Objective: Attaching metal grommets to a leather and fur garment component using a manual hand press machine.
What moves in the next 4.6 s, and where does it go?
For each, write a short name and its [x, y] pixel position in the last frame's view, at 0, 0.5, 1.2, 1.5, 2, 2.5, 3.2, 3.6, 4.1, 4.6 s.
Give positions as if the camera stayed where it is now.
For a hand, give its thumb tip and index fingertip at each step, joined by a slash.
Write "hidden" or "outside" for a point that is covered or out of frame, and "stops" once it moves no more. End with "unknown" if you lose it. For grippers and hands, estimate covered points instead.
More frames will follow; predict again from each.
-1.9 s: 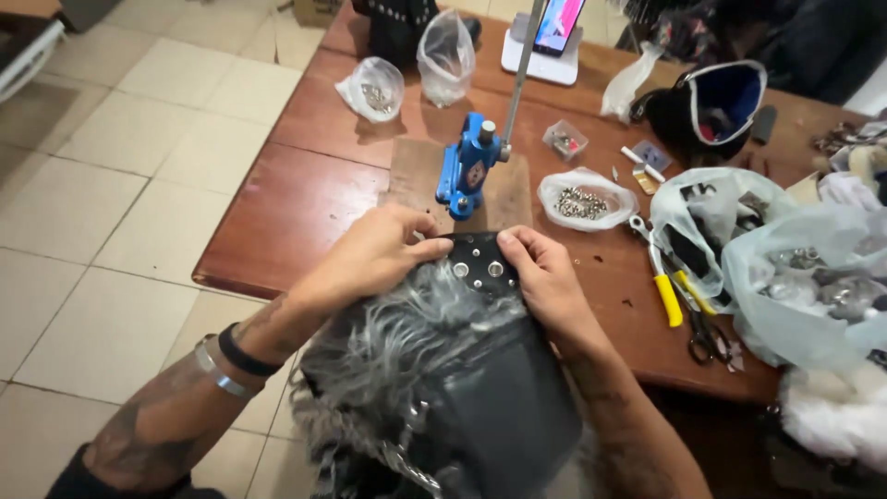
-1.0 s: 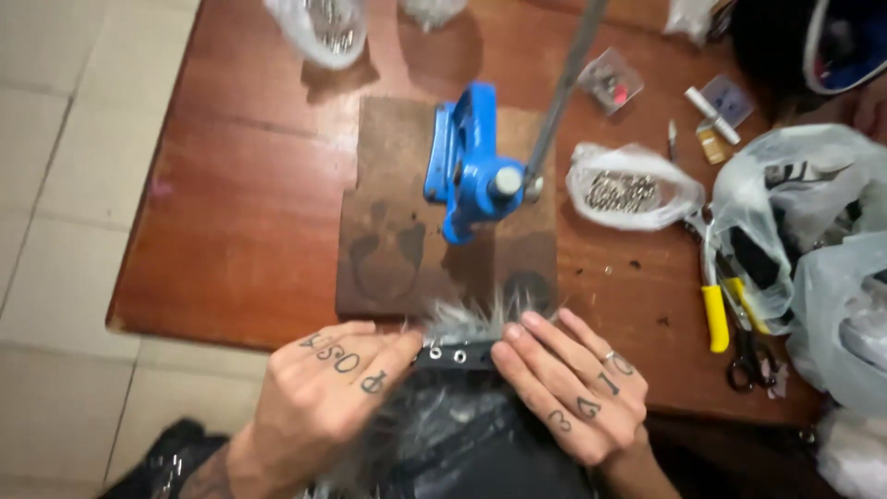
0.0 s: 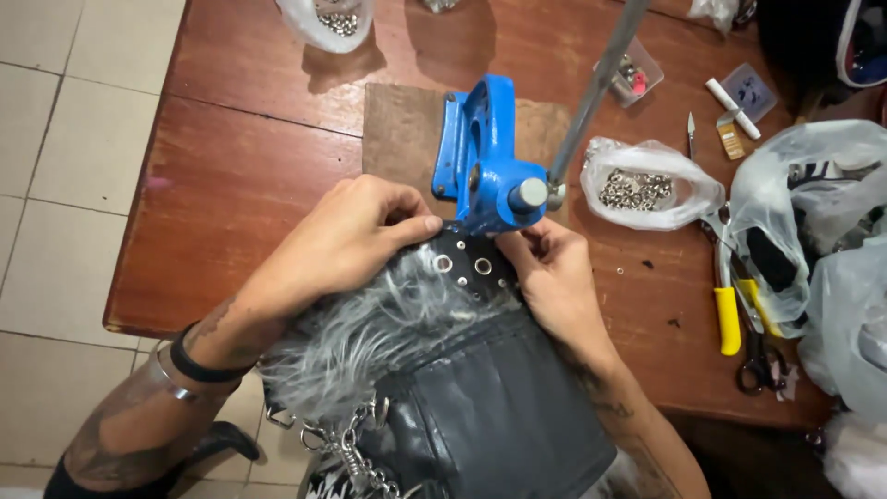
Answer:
grey fur and black leather studded garment: [437, 367] [438, 363] [445, 358] stops
left hand: [437, 224]/[426, 229] [436, 221]/[426, 224] [447, 229]/[433, 248] [449, 224]/[445, 245] [445, 222]/[439, 242] [445, 221]/[447, 240] [446, 221]/[443, 242] [443, 222]/[445, 243] [444, 224]/[439, 245] [443, 224]/[434, 246]
right hand: [500, 232]/[487, 231] [493, 228]/[485, 227] [510, 231]/[508, 229] [667, 195]/[671, 186] [660, 171]/[665, 168] [691, 220]/[699, 208] [679, 171]/[679, 154] [659, 181]/[671, 158] [655, 190]/[663, 163] [671, 177]/[682, 160]

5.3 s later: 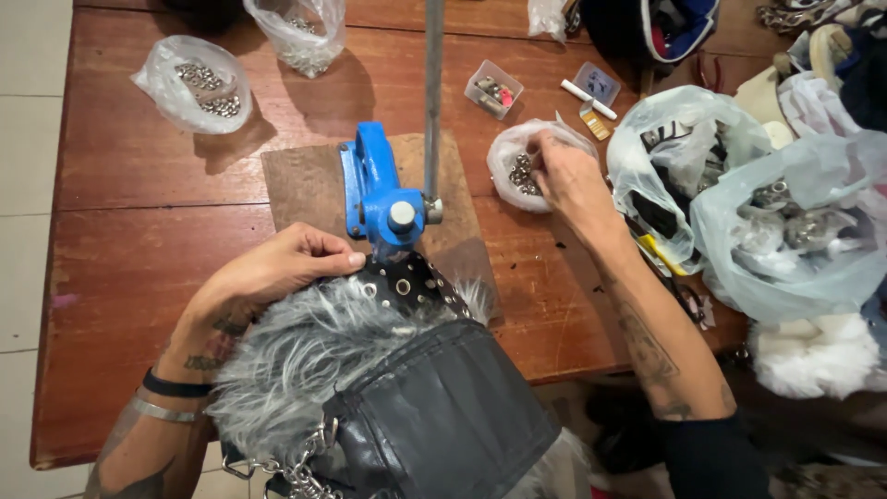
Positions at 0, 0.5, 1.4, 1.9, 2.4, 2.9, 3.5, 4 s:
grey fur and black leather studded garment: [388, 381] [389, 384] [388, 381] [388, 384] [389, 384] [383, 387] [377, 396] [376, 393]
right hand: [535, 174]/[536, 149] [551, 166]/[562, 152] [540, 177]/[536, 150] [547, 170]/[559, 152] [556, 168]/[550, 161] [491, 222]/[494, 206] [408, 277]/[415, 227] [403, 260]/[426, 236]

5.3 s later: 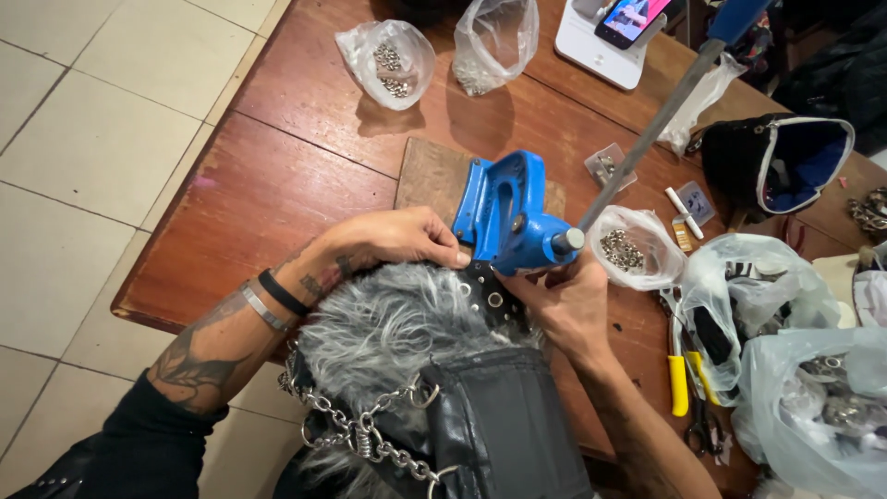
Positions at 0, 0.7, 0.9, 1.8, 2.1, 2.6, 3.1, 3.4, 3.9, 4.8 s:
right hand: [501, 271]/[517, 252] [508, 275]/[523, 256] [508, 278]/[525, 256] [511, 278]/[523, 255] [516, 280]/[537, 267] [525, 279]/[545, 273] [532, 288]/[529, 273] [511, 271]/[506, 262] [504, 278]/[510, 267] [500, 277]/[510, 254]

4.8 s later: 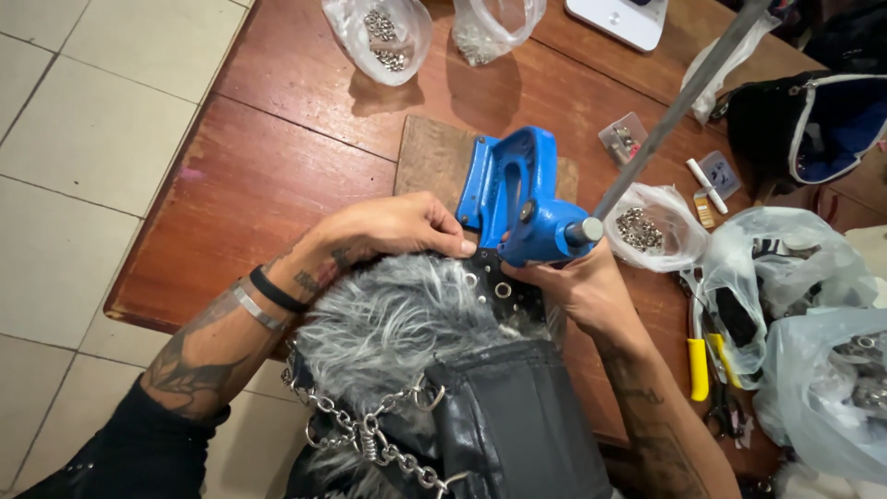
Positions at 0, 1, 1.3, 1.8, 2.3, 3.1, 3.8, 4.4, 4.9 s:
metal lever of the blue hand press: [687, 97] [687, 97] [687, 97] [679, 98] [737, 272] hidden hidden [654, 96] [654, 96]
right hand: [504, 266]/[515, 241] [506, 266]/[519, 242] [510, 267]/[521, 238] [868, 195]/[804, 102] [871, 339]/[819, 289] unknown

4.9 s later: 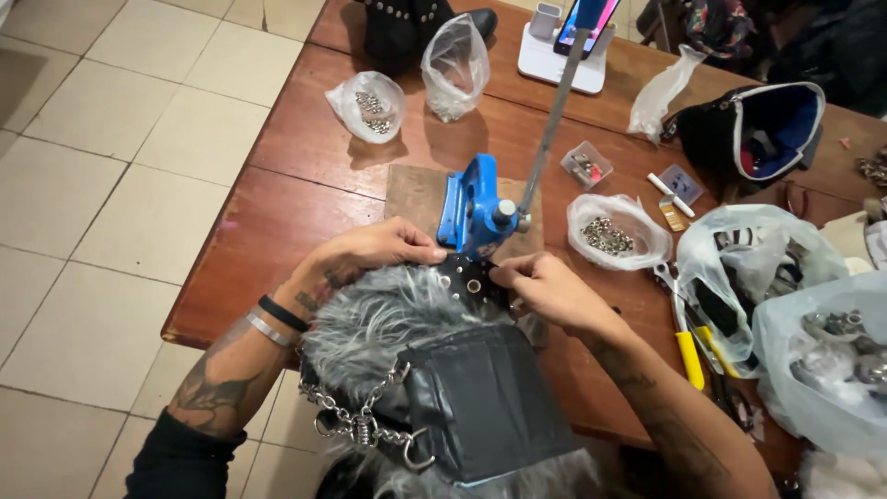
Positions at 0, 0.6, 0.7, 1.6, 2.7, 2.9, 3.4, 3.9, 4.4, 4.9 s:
grey fur and black leather studded garment: [430, 363] [433, 365] [431, 375] outside outside outside outside outside outside outside
left hand: [442, 256]/[439, 271] [439, 257]/[435, 275] [436, 264]/[431, 282] outside [432, 470]/[429, 462] [430, 468]/[434, 463] [422, 457]/[429, 460] [417, 480]/[415, 467] outside/[414, 496] outside/[415, 495]
right hand: [495, 275]/[491, 290] [495, 266]/[478, 273] [494, 276]/[478, 283] [479, 496]/outside [450, 476]/[453, 460] [447, 474]/[445, 458] [447, 470]/[443, 460] [595, 372]/[594, 368] [605, 377]/[609, 361] [447, 498]/[440, 476]

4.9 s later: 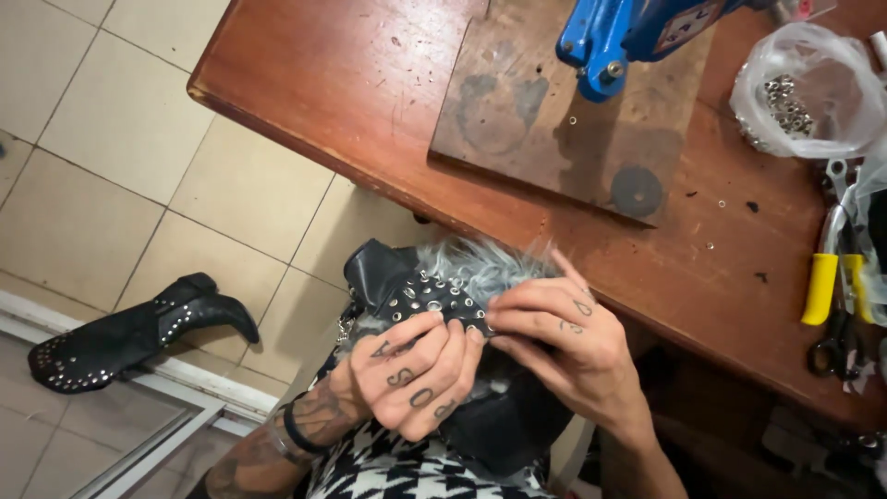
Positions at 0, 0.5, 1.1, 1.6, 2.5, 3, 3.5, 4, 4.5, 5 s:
grey fur and black leather studded garment: [471, 349] [473, 353] [462, 343] [462, 343] [462, 343] [462, 343] [462, 343] [462, 343] [455, 336] [367, 443]
left hand: [467, 347]/[473, 330] [460, 350]/[470, 335] [262, 304]/[256, 284] [108, 232]/[117, 235] [149, 275]/[176, 267] [233, 246]/[256, 246] [186, 272]/[216, 274] [231, 228]/[254, 235] [331, 256]/[355, 265] [222, 431]/[235, 413]
right hand: [499, 343]/[498, 320] [560, 345]/[561, 287] [740, 328]/[744, 308] [689, 268]/[723, 242] [711, 271]/[738, 257] [650, 247]/[676, 223] [546, 193]/[565, 147] [809, 127]/[818, 125] [799, 88]/[815, 92] [536, 295]/[527, 252]

